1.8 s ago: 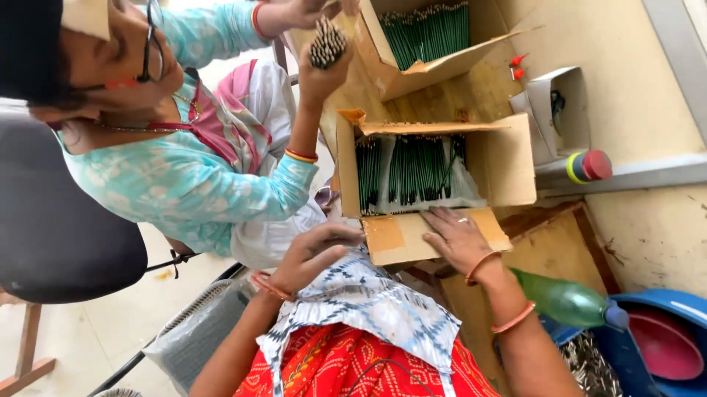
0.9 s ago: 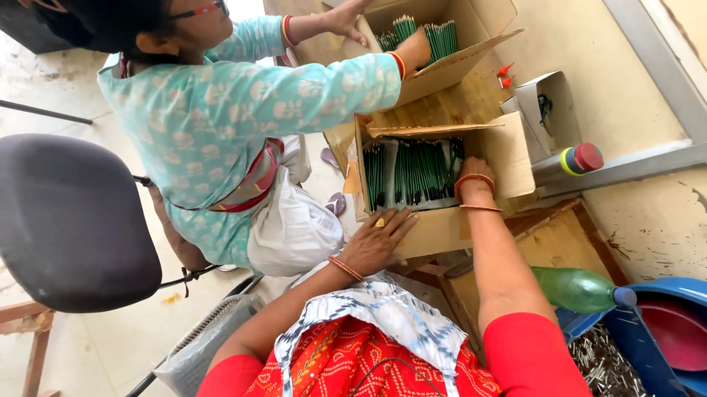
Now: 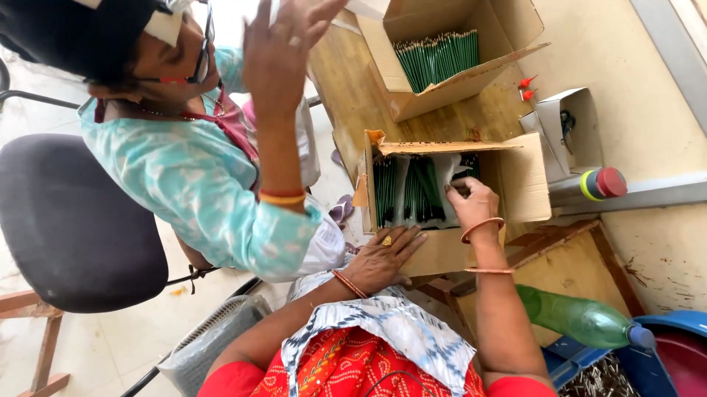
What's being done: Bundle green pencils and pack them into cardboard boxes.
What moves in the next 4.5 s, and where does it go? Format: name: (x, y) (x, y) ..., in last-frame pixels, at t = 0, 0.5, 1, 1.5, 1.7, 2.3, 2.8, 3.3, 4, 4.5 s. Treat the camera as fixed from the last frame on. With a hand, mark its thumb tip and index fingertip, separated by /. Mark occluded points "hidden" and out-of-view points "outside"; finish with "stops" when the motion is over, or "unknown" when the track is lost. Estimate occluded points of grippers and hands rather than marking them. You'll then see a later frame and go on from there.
open cardboard box of pencils: (440, 198) (437, 199) (439, 205) (438, 192) (441, 191) (432, 214) stops
thin white liner sheet: (444, 182) (450, 196) (456, 200) (456, 200) (456, 200) (404, 194) (413, 187) (447, 187) (443, 213) (407, 303)
bunch of green pencils: (407, 190) (407, 190) (398, 191) (390, 178) (392, 175) (422, 194) (435, 197) (480, 211) (519, 249) (563, 280)
left hand: (408, 287)/(423, 235) (408, 287)/(422, 233) (408, 296)/(419, 248) (413, 291)/(420, 251) (415, 295)/(421, 259) (392, 290)/(400, 282) (404, 294)/(412, 291) (426, 248)/(418, 214) (389, 197)/(393, 188) (354, 286)/(366, 295)
right hand: (448, 187)/(454, 184) (470, 186)/(483, 170) (393, 191)/(429, 173) (379, 190)/(418, 153) (389, 188)/(417, 159) (420, 175)/(416, 172) (445, 167)/(436, 162) (465, 180)/(467, 162) (484, 204)/(494, 189) (491, 253)/(498, 235)

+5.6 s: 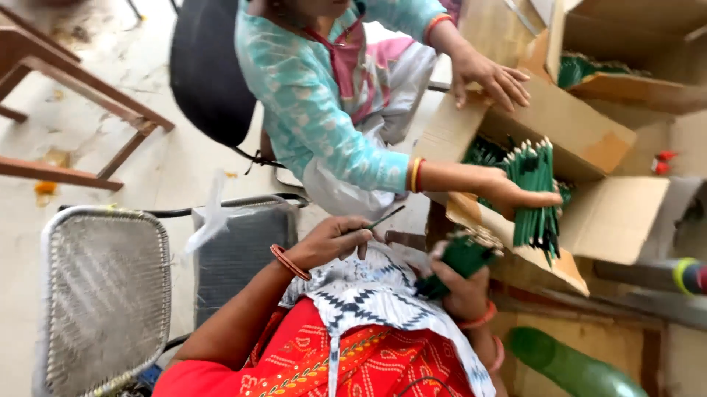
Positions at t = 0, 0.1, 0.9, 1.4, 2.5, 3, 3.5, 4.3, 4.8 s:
bunch of green pencils: (458, 262) (443, 252) (454, 270) (445, 262) (436, 259) (413, 248) (421, 251) (435, 258) (423, 244)
left hand: (368, 231)/(377, 237) (385, 243)/(389, 252) (465, 294)/(482, 259) (449, 272)/(474, 260) (427, 285)/(430, 280) (402, 267)/(408, 254) (412, 260)/(413, 252) (421, 271)/(423, 264) (428, 259)/(430, 254)
right hand: (436, 266)/(453, 236) (424, 260)/(433, 240) (432, 279)/(432, 267) (427, 261)/(436, 250) (434, 272)/(433, 260) (416, 250)/(411, 250) (434, 255)/(425, 253) (448, 265)/(444, 273) (423, 288)/(421, 270)

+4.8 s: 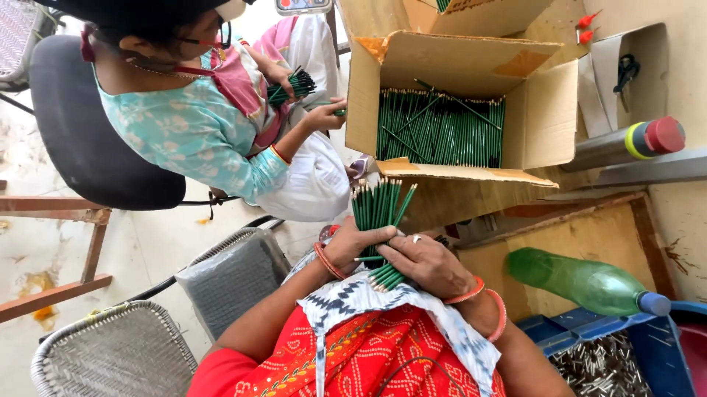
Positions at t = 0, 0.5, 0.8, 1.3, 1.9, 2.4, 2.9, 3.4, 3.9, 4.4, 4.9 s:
bunch of green pencils: (378, 221) (402, 221) (396, 222) (368, 219) (400, 224) stops
left hand: (390, 231)/(392, 224) (399, 251)/(404, 242) (392, 239)/(393, 229) (384, 226)/(384, 215) (398, 250)/(398, 244) (392, 246)/(391, 239) (390, 234)/(392, 233) (392, 242)/(397, 237) (402, 244)/(405, 237) (387, 230)/(395, 227) (388, 241)/(395, 240)
right hand: (393, 262)/(382, 248) (402, 227)/(404, 226) (403, 223)/(406, 231) (399, 245)/(398, 228) (396, 229)/(395, 222) (402, 225)/(401, 222) (418, 217)/(413, 221) (406, 222)/(408, 221) (408, 216)/(407, 219) (421, 221)/(420, 224) (403, 225)/(404, 218)

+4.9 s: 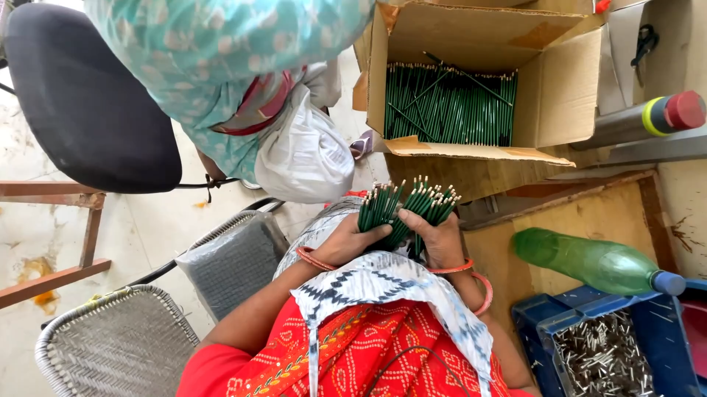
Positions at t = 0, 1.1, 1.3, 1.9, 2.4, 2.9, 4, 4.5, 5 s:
bunch of green pencils: (404, 212) (414, 213) (437, 212) (431, 218) (414, 211) (409, 211) (443, 214) (433, 215) (438, 217)
left hand: (390, 231)/(397, 230) (391, 225)/(395, 220) (386, 218)/(395, 219) (388, 225)/(399, 212) (399, 228)/(401, 228) (391, 233)/(399, 235) (393, 226)/(409, 210) (401, 238)/(413, 234) (401, 232)/(404, 224)
right hand: (405, 215)/(407, 207) (408, 214)/(411, 204) (428, 207)/(432, 199) (425, 210)/(431, 199) (400, 221)/(401, 210) (396, 220)/(397, 208) (436, 206)/(447, 193) (422, 209)/(426, 201) (415, 220)/(423, 203)

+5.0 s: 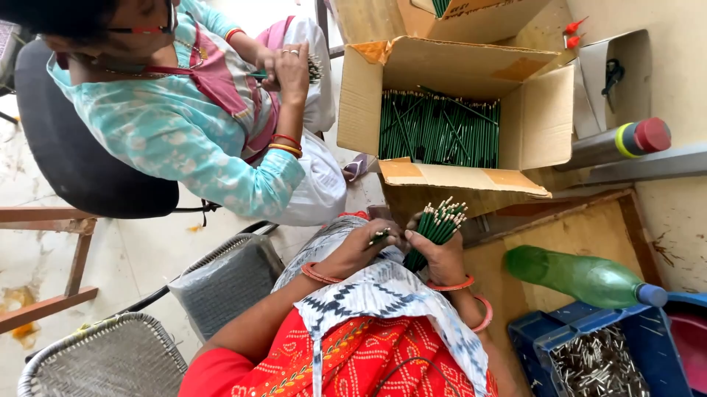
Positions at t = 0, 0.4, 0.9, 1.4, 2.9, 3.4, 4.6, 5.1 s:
open cardboard box of pencils: (446, 117) (446, 117) (446, 117) (446, 117) (446, 117) (446, 117) (463, 121) (480, 128)
bunch of green pencils: (432, 232) (422, 236) (395, 222) (362, 201) outside outside hidden hidden
left hand: (397, 247)/(400, 240) (399, 252)/(404, 240) (363, 239)/(380, 224) (325, 178)/(365, 193) (319, 227)/(325, 222) (315, 211)/(322, 208) (309, 221)/(314, 216) (309, 226)/(314, 221)
right hand: (410, 235)/(417, 219) (401, 245)/(404, 214) (380, 213)/(386, 203) (332, 213)/(338, 211) (470, 8)/(491, 2) outside/(487, 6) (423, 136)/(426, 121) (405, 123)/(423, 127)

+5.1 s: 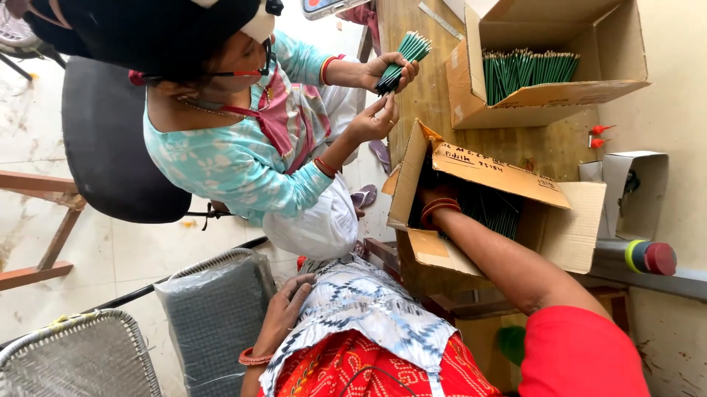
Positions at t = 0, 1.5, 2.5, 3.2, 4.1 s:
open cardboard box of pencils: (486, 207) (478, 228) stops
bunch of green pencils: (425, 193) (377, 295) (407, 310) (382, 301) (366, 309)
left hand: (308, 285)/(312, 277) (385, 323)/(405, 289) (424, 333)/(422, 316) (397, 319)/(396, 308) (375, 324)/(384, 305)
right hand: (417, 186)/(433, 191) (359, 312)/(360, 297) (438, 331)/(443, 298) (413, 306)/(406, 305) (393, 314)/(389, 313)

